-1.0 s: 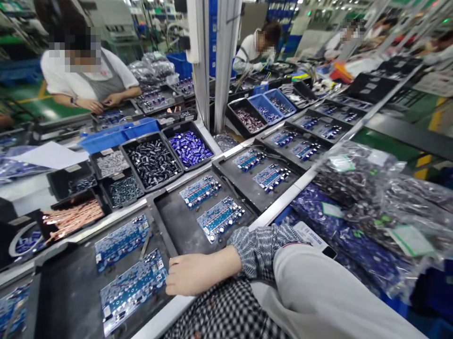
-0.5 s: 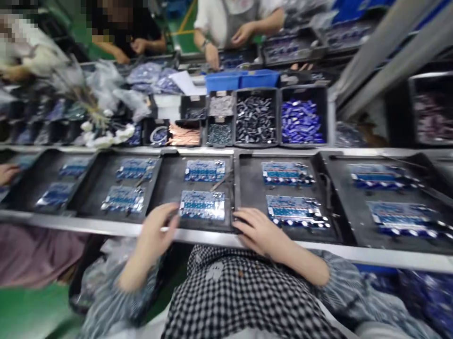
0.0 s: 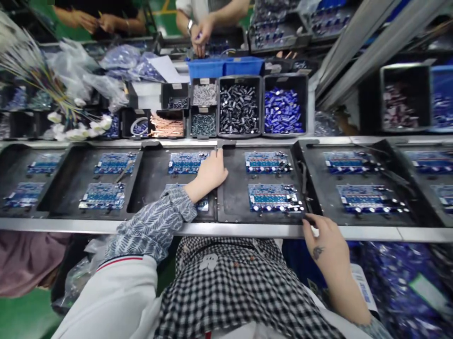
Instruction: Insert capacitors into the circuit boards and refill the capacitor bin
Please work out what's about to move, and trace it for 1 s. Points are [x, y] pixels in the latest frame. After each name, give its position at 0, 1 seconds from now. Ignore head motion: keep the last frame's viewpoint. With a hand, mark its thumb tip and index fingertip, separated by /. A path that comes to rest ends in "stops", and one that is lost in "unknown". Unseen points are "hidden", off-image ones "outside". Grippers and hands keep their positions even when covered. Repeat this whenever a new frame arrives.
left hand: [224, 168]/[220, 150] [221, 152]/[216, 133]

